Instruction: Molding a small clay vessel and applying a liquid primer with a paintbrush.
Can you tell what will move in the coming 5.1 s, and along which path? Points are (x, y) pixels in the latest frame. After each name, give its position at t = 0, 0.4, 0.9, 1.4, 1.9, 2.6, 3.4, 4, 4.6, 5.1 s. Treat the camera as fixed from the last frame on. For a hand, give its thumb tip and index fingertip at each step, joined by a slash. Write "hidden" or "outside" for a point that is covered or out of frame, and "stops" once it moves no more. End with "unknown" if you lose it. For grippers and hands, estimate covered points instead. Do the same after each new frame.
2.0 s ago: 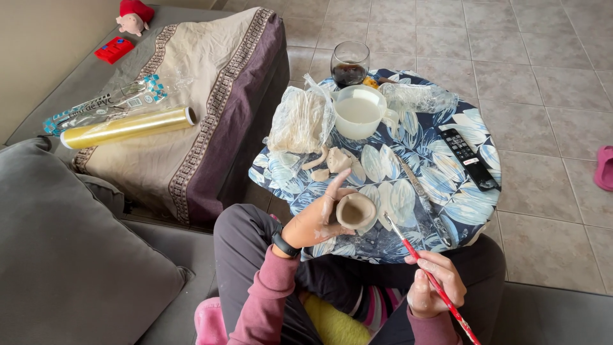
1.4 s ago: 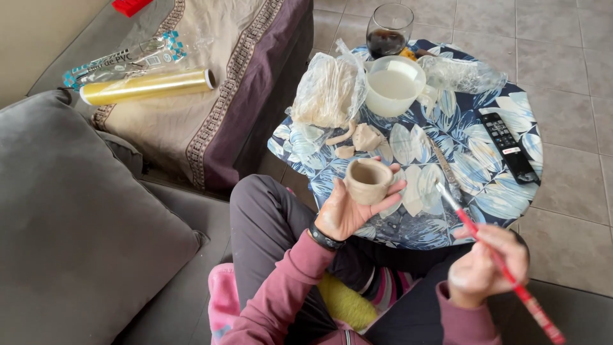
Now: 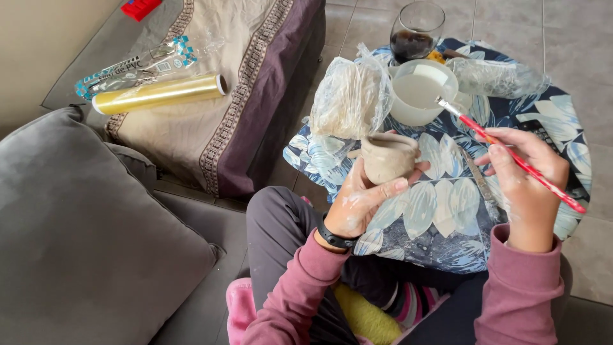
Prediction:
small clay pot: (389, 157) (382, 154) (372, 151) (384, 155) (391, 169) (382, 167) (382, 175) (381, 183) (403, 209) (401, 211)
red-handled paintbrush: (511, 154) (496, 206) (484, 203) (507, 183) (486, 81) (516, 200) (493, 269) (495, 257) (547, 244) (481, 222)
left hand: (402, 186)/(401, 141) (400, 171)/(390, 145) (385, 170)/(379, 138) (386, 179)/(379, 138) (405, 189)/(409, 163) (390, 178)/(404, 162) (403, 204)/(398, 159) (388, 208)/(404, 169) (395, 233)/(429, 211) (398, 233)/(427, 208)
right hand: (493, 151)/(491, 132) (483, 201)/(491, 198) (474, 204)/(480, 199) (517, 187)/(519, 169) (470, 82)/(465, 85) (536, 214)/(524, 198) (479, 253)/(474, 238) (534, 282)/(535, 296) (508, 276)/(496, 252) (449, 240)/(444, 231)

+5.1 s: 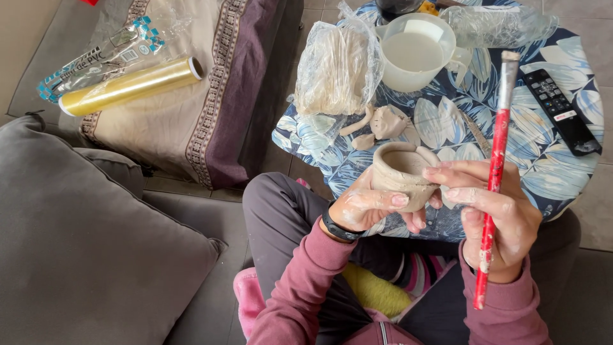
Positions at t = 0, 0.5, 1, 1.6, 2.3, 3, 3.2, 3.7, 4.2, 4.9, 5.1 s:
small clay pot: (404, 174) (415, 178) (424, 182) (423, 172) (428, 172) (442, 186) (431, 181) (422, 173) (404, 164) (410, 173) (413, 176)
red-handled paintbrush: (495, 179) (509, 161) (500, 150) (493, 173) (485, 179) (539, 174) (571, 148) (499, 203) (542, 220) (505, 245) (521, 224)
left hand: (403, 200)/(432, 167) (419, 216)/(438, 168) (426, 225)/(432, 161) (431, 203)/(411, 143) (434, 183)/(420, 143) (435, 192)/(442, 154) (424, 196)/(426, 149) (427, 187)/(426, 147) (427, 187)/(394, 127) (422, 199)/(400, 136) (426, 203)/(410, 144)
right hand: (460, 202)/(453, 193) (444, 202)/(479, 176) (407, 215)/(460, 172) (411, 202)/(457, 178) (408, 190)/(464, 172) (443, 191)/(528, 154) (597, 231)/(544, 226) (474, 194)/(484, 181) outside/(600, 235) (562, 260)/(536, 239) (565, 251)/(540, 236)

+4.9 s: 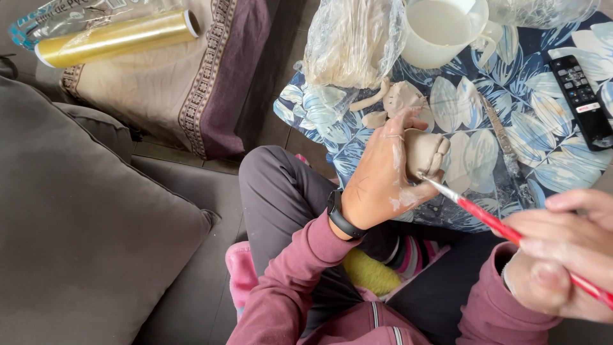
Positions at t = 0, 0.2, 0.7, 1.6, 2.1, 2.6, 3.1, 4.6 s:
small clay pot: (424, 155) (427, 159) (427, 168) (437, 167) (439, 137) (434, 144) (446, 150) (380, 125)
red-handled paintbrush: (517, 238) (534, 217) (528, 240) (571, 156) (517, 134) (497, 151) (491, 147) (461, 238)
left hand: (433, 184)/(420, 115) (436, 189)/(428, 124) (434, 196)/(428, 137) (435, 156)/(445, 146) (447, 178)/(431, 109) (442, 164)/(443, 104) (451, 175)/(436, 108) (397, 152)/(352, 77)
right hand: (580, 256)/(551, 233) (578, 248)/(553, 230) (588, 287)/(550, 266) outside/(586, 172) (470, 163)/(496, 144) (426, 168)/(455, 165) (431, 169)/(477, 145) (466, 240)/(460, 228)

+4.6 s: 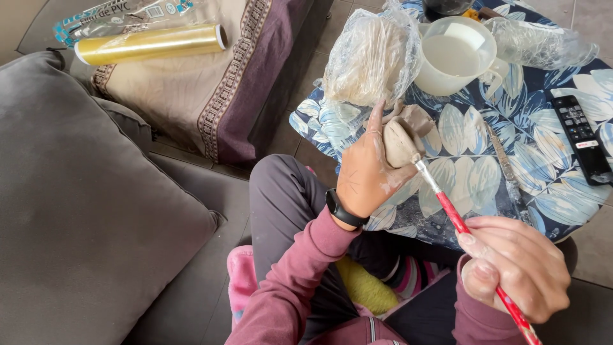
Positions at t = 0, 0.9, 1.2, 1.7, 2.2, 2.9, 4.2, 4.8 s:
small clay pot: (401, 143) (419, 150) (446, 177) (438, 183) (471, 207) (458, 194) (408, 194) (424, 209)
red-handled paintbrush: (475, 249) (559, 237) (500, 212) (488, 223) (524, 226) (577, 225) (526, 250) (536, 212)
left hand: (416, 169)/(380, 99) (435, 183)/(448, 136) (442, 219)/(441, 137) (429, 216)/(435, 141) (469, 218)/(466, 154) (462, 235)/(479, 181) (404, 239)/(433, 176) (427, 253)/(438, 192)
right hand: (480, 250)/(474, 241) (566, 257)/(582, 221) (480, 219)/(476, 200) (462, 229)/(457, 200) (493, 231)/(492, 216) (578, 228)/(523, 203) (572, 249)/(584, 261) (451, 248)/(470, 250)

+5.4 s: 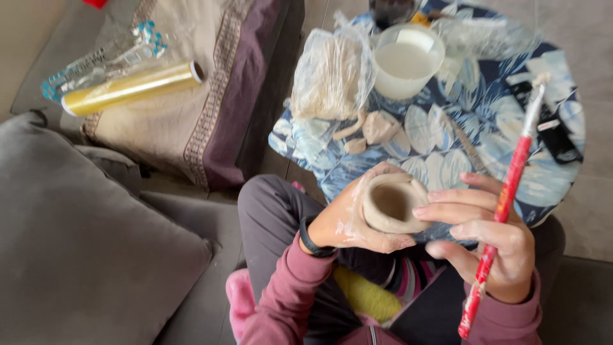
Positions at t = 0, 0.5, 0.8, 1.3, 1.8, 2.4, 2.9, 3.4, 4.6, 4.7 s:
small clay pot: (397, 204) (357, 160) (369, 174) (379, 176) (382, 185) (380, 196) (382, 198) (377, 193) (382, 198) (381, 196)
red-handled paintbrush: (503, 208) (530, 234) (497, 218) (490, 237) (505, 236) (494, 270) (500, 271) (502, 265) (499, 253) (509, 242)
left hand: (403, 246)/(409, 184) (374, 182)/(385, 146) (370, 196)/(396, 163) (391, 208)/(405, 167) (384, 215)/(408, 168) (376, 226)/(402, 200) (376, 233)/(411, 180) (370, 226)/(407, 174) (370, 229)/(415, 181) (370, 224)/(412, 186)
right hand: (424, 248)/(461, 236) (603, 284)/(594, 228) (575, 259)/(550, 234) (566, 291)/(545, 254) (579, 304)/(538, 262) (545, 319)/(540, 288) (570, 313)/(561, 297) (560, 312)/(560, 287) (580, 298)/(546, 272) (598, 290)/(562, 265)

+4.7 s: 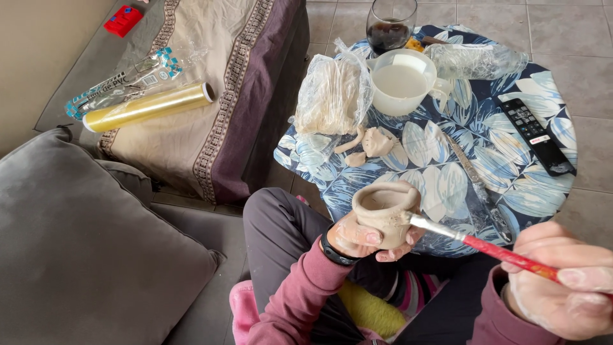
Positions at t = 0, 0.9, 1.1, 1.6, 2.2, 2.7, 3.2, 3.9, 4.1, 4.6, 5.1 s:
small clay pot: (386, 212) (388, 218) (386, 213) (386, 217) (400, 216) (407, 227) (420, 206) (408, 196) (404, 190) (397, 194) (400, 199)
red-handled paintbrush: (512, 258) (517, 275) (524, 261) (541, 242) (491, 222) (479, 224) (478, 213) (551, 243) (563, 211) (508, 263) (529, 262)
left hand: (376, 239)/(415, 203) (376, 247)/(417, 211) (374, 239)/(416, 199) (375, 246)/(416, 204) (394, 248)/(423, 206) (388, 272)/(421, 184) (419, 258)/(426, 183) (418, 238)/(427, 183) (416, 229)/(425, 178) (409, 229)/(419, 179) (410, 235)/(427, 189)
right hand: (602, 304)/(566, 280) (605, 339)/(584, 296) (604, 334)/(552, 286) (599, 274)/(573, 274) (455, 250)/(459, 243) (414, 263)/(434, 241) (422, 238)/(448, 221) (569, 301)/(509, 258) outside/(557, 269) (594, 343)/(566, 269) outside/(542, 275)

